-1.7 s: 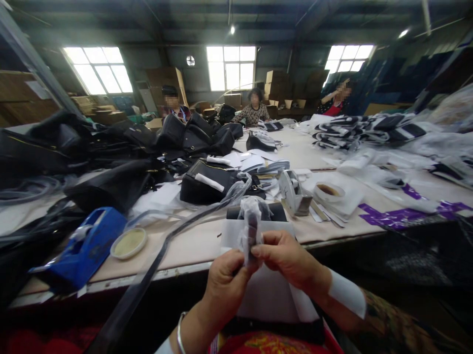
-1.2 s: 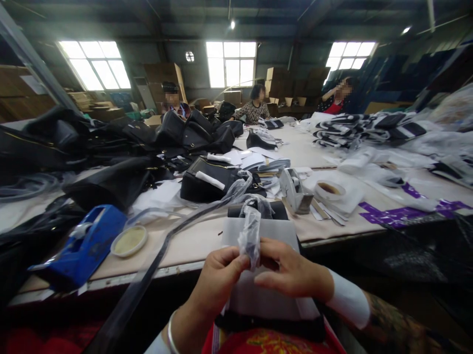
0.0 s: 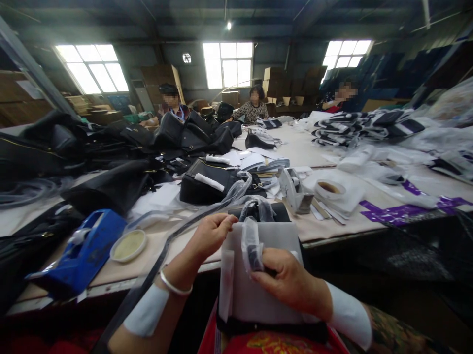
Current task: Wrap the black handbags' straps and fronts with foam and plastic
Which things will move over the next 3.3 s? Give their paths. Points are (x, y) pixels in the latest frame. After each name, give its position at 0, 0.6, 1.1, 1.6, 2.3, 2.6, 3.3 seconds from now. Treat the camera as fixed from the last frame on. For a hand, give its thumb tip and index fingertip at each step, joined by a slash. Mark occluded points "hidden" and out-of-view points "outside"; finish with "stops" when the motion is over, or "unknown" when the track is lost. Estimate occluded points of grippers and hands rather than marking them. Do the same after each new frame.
black handbag with white foam front: (265, 264) (265, 264) (263, 256) (264, 259) (270, 255) stops
folded black strap in plastic sleeve: (252, 246) (253, 250) (251, 249) (251, 252) (250, 251) (247, 255) (249, 254)
left hand: (239, 221)/(243, 228) (251, 222)/(250, 223) (231, 272)/(227, 274) (232, 284)/(227, 292) (238, 275)/(233, 275) (237, 281)/(237, 289) (239, 284)/(241, 293)
right hand: (254, 275)/(264, 284) (255, 280)/(265, 288) (253, 280)/(254, 285) (256, 278)/(254, 281) (246, 283)/(246, 290) (248, 289)/(246, 295) (251, 288)/(248, 294)

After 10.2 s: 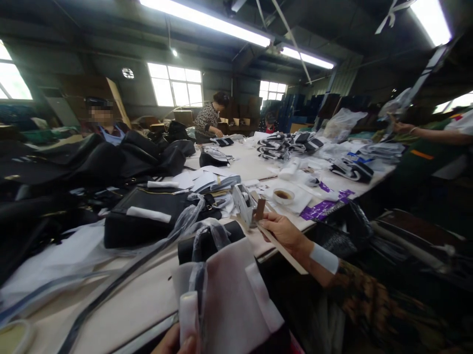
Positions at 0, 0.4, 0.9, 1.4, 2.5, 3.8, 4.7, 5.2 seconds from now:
folded black strap in plastic sleeve: hidden hidden (199, 298) (200, 297) (203, 301) (196, 307) (202, 305) (199, 314)
small white paper strip: (265, 232) (264, 247) (249, 291) (231, 346) (187, 343) (179, 348) (176, 353) (185, 348)
right hand: (258, 222)/(256, 220) (259, 236)/(249, 235) outside (235, 344)/outside (206, 339)/outside (197, 351)/outside (232, 342)/(218, 350) outside

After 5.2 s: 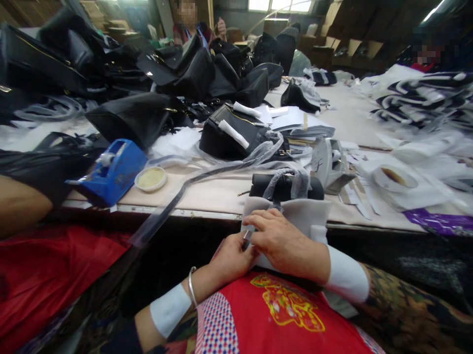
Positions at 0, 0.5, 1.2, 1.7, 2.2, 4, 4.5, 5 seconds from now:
black handbag with white foam front: (287, 218) (285, 219) (284, 218) (282, 219) (282, 218) hidden hidden (286, 233)
small white paper strip: (248, 234) (247, 240) (249, 239) hidden hidden hidden hidden (255, 243)
right hand: (254, 246)/(253, 249) (248, 240)/(250, 248) (255, 237)/(245, 235) (249, 236)/(254, 244) (253, 237)/(258, 245) (378, 181)/(374, 175) (352, 162)/(351, 166) (347, 188)/(342, 191)

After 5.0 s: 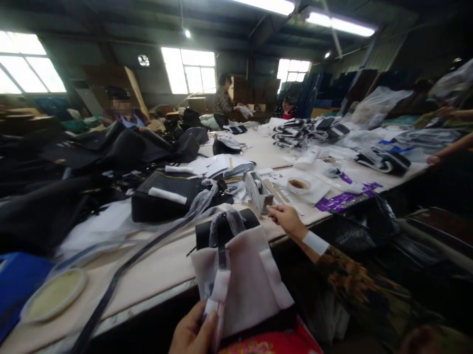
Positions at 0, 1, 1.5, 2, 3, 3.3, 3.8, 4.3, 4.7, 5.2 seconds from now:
black handbag with white foam front: (239, 275) (238, 263) (237, 264) (239, 264) (238, 264) (236, 263) (236, 264) (237, 262) (240, 275) (223, 282)
folded black strap in plastic sleeve: (222, 272) (202, 284) (202, 284) (203, 280) (207, 274) (199, 277) (199, 283) (201, 279) (190, 296) (190, 296)
small white paper strip: (212, 308) (187, 322) (187, 320) (189, 318) (193, 308) (192, 313) (186, 320) (190, 318) (178, 335) (178, 335)
left hand: (220, 306)/(225, 304) (217, 312)/(221, 310) (216, 312)/(220, 309) (214, 311)/(220, 309) (210, 311)/(218, 308) (221, 307)/(208, 314) (214, 311)/(212, 318) (221, 316)/(218, 315) (194, 303)/(194, 298) (189, 301)/(194, 297)
right hand: (269, 208)/(268, 211) (216, 302)/(229, 316) (224, 308)/(231, 320) (220, 306)/(224, 317) (219, 304)/(214, 313) (218, 278)/(223, 281) (204, 293)/(220, 300) (207, 280)/(218, 291) (269, 238)/(271, 240) (261, 262)/(255, 271)

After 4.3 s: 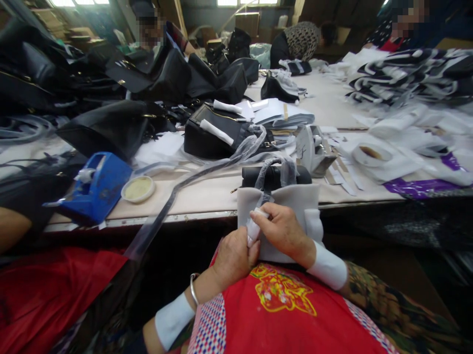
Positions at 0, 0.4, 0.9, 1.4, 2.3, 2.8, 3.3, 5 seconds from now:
black handbag with white foam front: (279, 209) (277, 221) (259, 221) (272, 228) stops
folded black strap in plastic sleeve: (260, 208) (254, 218) stops
long black strap in plastic sleeve: hidden hidden hidden hidden (251, 132) (331, 120) (352, 94) (257, 163)
left hand: (256, 243)/(252, 242) (234, 227)/(231, 224) (229, 224)/(231, 223) (226, 167)/(226, 168) (219, 86)/(220, 73) (302, 130)/(310, 101) (230, 87)/(237, 91) (277, 187)/(272, 181)
right hand: (252, 214)/(260, 226) (321, 199)/(318, 202) (302, 218)/(289, 223) (295, 160)/(290, 155) (271, 161)/(270, 148) (323, 115)/(315, 137) (371, 128)/(384, 94) (285, 141)/(283, 137)

